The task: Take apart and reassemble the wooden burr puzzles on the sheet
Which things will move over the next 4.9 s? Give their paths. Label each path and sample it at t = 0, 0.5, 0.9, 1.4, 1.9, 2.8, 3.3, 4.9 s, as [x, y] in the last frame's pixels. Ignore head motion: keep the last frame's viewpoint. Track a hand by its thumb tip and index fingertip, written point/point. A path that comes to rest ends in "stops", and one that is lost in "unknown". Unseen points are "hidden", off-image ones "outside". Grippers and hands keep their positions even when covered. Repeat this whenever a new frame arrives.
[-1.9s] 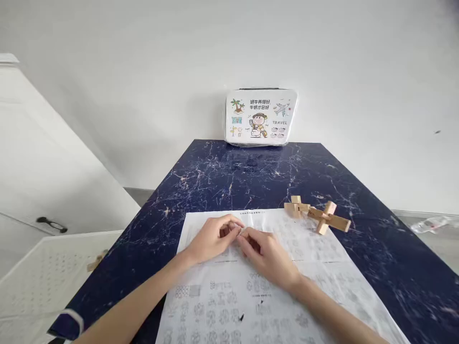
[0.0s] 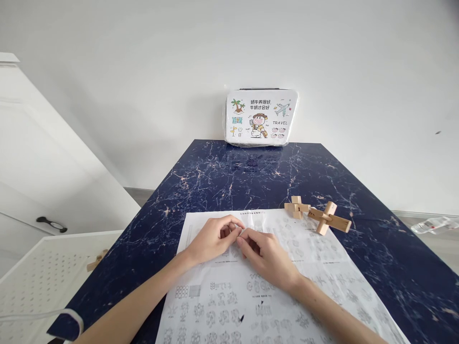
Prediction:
flat wooden puzzle piece with closed slot: [329, 219] [329, 219] [329, 219] [329, 219] [329, 219] [329, 219] [329, 219] [269, 245]
left hand: [245, 230]/[247, 233] [245, 230]/[248, 233] [245, 230]/[248, 232] [245, 230]/[248, 233] [245, 230]/[247, 233] [244, 230]/[245, 233] [244, 231]/[246, 235] [250, 241]/[254, 242]
right hand: [241, 239]/[246, 255] [241, 239]/[246, 255] [240, 240]/[246, 255] [240, 240]/[246, 255] [241, 239]/[246, 255] [266, 211]/[268, 232] [317, 203]/[318, 220] [257, 247]/[267, 248]

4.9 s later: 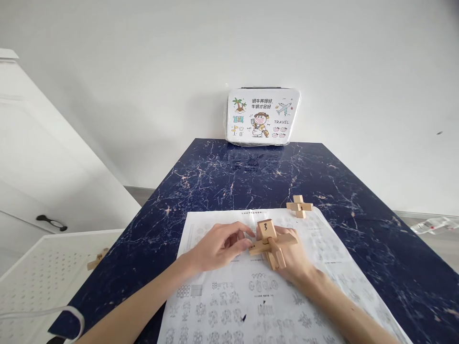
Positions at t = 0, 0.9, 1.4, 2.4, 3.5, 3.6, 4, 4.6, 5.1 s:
flat wooden puzzle piece with closed slot: [273, 245] [250, 220] [247, 218] [245, 233] [245, 230] stops
flat notched wooden puzzle piece with black mark: [267, 230] [253, 211] [254, 210] [247, 239] [246, 237] stops
left hand: [253, 240]/[256, 241] [243, 222]/[241, 239] [245, 222]/[245, 233] [255, 261]/[253, 209] [252, 258]/[250, 215] [253, 256]/[250, 215] [254, 254]/[249, 210] [255, 252]/[250, 216] [252, 253]/[249, 213]
right hand: [259, 246]/[269, 248] [255, 231]/[257, 235] [257, 219]/[257, 234] [255, 226]/[261, 245] [252, 225]/[252, 235] [252, 224]/[251, 231] stops

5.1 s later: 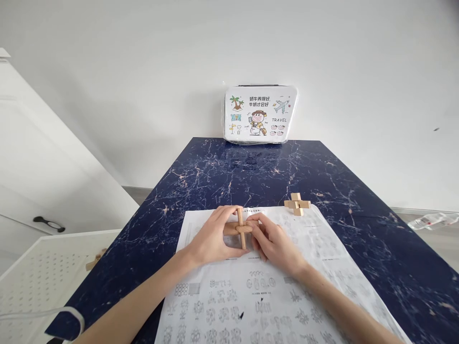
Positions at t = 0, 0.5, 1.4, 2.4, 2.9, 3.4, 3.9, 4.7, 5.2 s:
flat notched wooden puzzle piece with black mark: [242, 234] [240, 237] [238, 224] [237, 225] [239, 223] [238, 241] [232, 241] [233, 235] [235, 234]
flat notched wooden puzzle piece: hidden hidden hidden hidden hidden [232, 228] [234, 226] [234, 222] [235, 219]
left hand: [249, 251]/[246, 212] [232, 229]/[238, 199] [228, 230]/[245, 212] [233, 231]/[240, 226] [227, 228]/[238, 214] [231, 226]/[239, 215] [229, 217]/[236, 219] [229, 216]/[238, 209] [243, 255]/[244, 209]
right hand: [249, 223]/[246, 229] [252, 228]/[245, 225] [255, 237]/[247, 232] [244, 242]/[250, 244] [242, 242]/[245, 240] [242, 240]/[249, 245] [243, 242]/[243, 243] [247, 233]/[245, 237] [249, 230]/[244, 234]

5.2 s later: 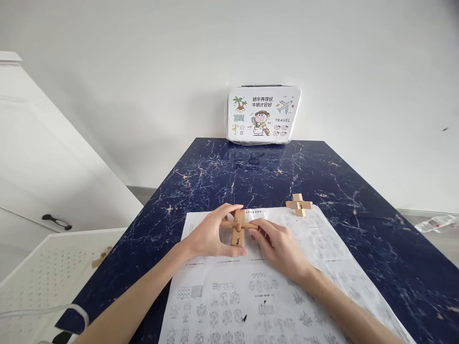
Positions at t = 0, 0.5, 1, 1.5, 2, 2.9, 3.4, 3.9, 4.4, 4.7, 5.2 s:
flat wooden puzzle piece with closed slot: [241, 226] [241, 225] [241, 226] [251, 235] [249, 234] [241, 230] [227, 201] [237, 212] [244, 219] [252, 217] [257, 214]
flat notched wooden puzzle piece with black mark: [238, 233] [240, 235] [243, 240] [249, 245] [249, 245] [243, 242] [227, 208] [237, 220] [243, 230] [247, 237] [247, 236]
flat notched wooden puzzle piece: [239, 219] [240, 219] [243, 222] [251, 230] [251, 233] [256, 238] [253, 235] [254, 234] stops
left hand: [246, 254]/[247, 209] [246, 255]/[244, 216] [253, 263]/[249, 214] [261, 268]/[256, 217] [262, 270]/[257, 219] [251, 266]/[249, 216] [233, 216]/[227, 194] [244, 233]/[241, 204] [251, 246]/[246, 210] [254, 257]/[252, 216] [258, 266]/[254, 213]
right hand: [253, 229]/[247, 233] [254, 228]/[249, 231] [257, 221]/[251, 217] [249, 241]/[248, 215] [250, 239]/[247, 216] [256, 226]/[251, 221] [248, 247]/[250, 218] [245, 243]/[245, 222] [258, 222]/[254, 220] [261, 218]/[259, 221] [262, 216]/[259, 220]

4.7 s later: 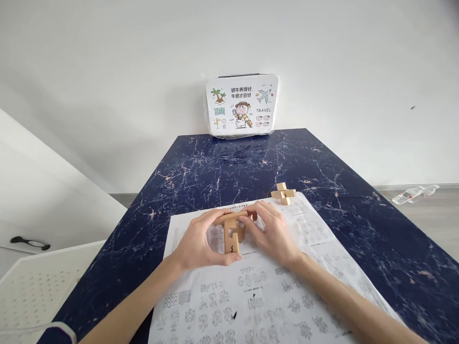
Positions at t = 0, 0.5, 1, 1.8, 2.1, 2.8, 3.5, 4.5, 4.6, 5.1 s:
flat wooden puzzle piece with closed slot: [235, 215] [240, 212] hidden hidden hidden hidden hidden [245, 213] [248, 217] [250, 233]
flat notched wooden puzzle piece with black mark: [231, 237] [232, 236] [229, 247] [227, 247] [228, 246] [228, 248] [225, 248] [207, 212] [207, 212] [218, 218]
left hand: [239, 256]/[234, 214] [244, 265]/[237, 211] [234, 239]/[250, 215] [237, 243]/[249, 213] [235, 242]/[248, 212] [236, 245]/[250, 217] [231, 246]/[248, 217] [213, 213]/[220, 207] [214, 213]/[218, 205] [221, 221]/[223, 201]
right hand: [244, 215]/[243, 219] [245, 212]/[243, 217] [245, 218]/[240, 221] [246, 219]/[240, 220] [246, 219]/[240, 219] [246, 222]/[241, 224] [247, 221]/[243, 225] [259, 196]/[250, 202] [259, 196]/[251, 206] [250, 208]/[251, 216]

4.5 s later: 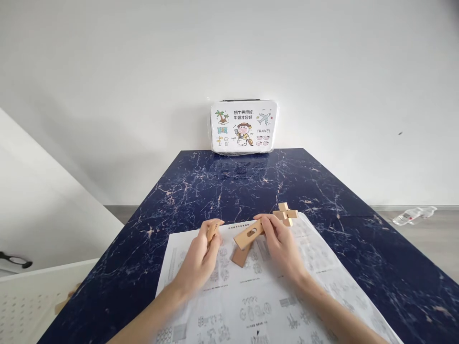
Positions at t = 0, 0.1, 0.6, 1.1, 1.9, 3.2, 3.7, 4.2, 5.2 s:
flat wooden puzzle piece with closed slot: [249, 234] [252, 238] [253, 256] [251, 259] [250, 257] [286, 239] [291, 230] stops
flat notched wooden puzzle piece with black mark: [212, 232] [211, 232] [222, 239] [228, 240] [228, 248] hidden [275, 231] [267, 226] [267, 226]
flat notched wooden puzzle piece: [241, 253] [241, 253] [241, 253] [241, 253] [245, 245] [277, 245] [280, 231] stops
small chunky wooden cross puzzle: [285, 214] [285, 214] [285, 214] [285, 214] [285, 214] [293, 199] [292, 198] [230, 235] [227, 244]
left hand: [217, 233]/[224, 227] [218, 233]/[222, 225] [224, 242]/[227, 220] [225, 243]/[234, 236] [245, 277]/[240, 227] [303, 261]/[284, 220] [296, 253]/[278, 211] [230, 253]/[232, 224] [232, 260]/[233, 229]
right hand: [264, 217]/[254, 222] [264, 216]/[255, 226] [254, 228]/[255, 237] [251, 229]/[248, 235] [253, 226]/[250, 231] [301, 195]/[297, 211] [303, 196]/[297, 211] [239, 232]/[236, 241] [240, 250]/[236, 248]

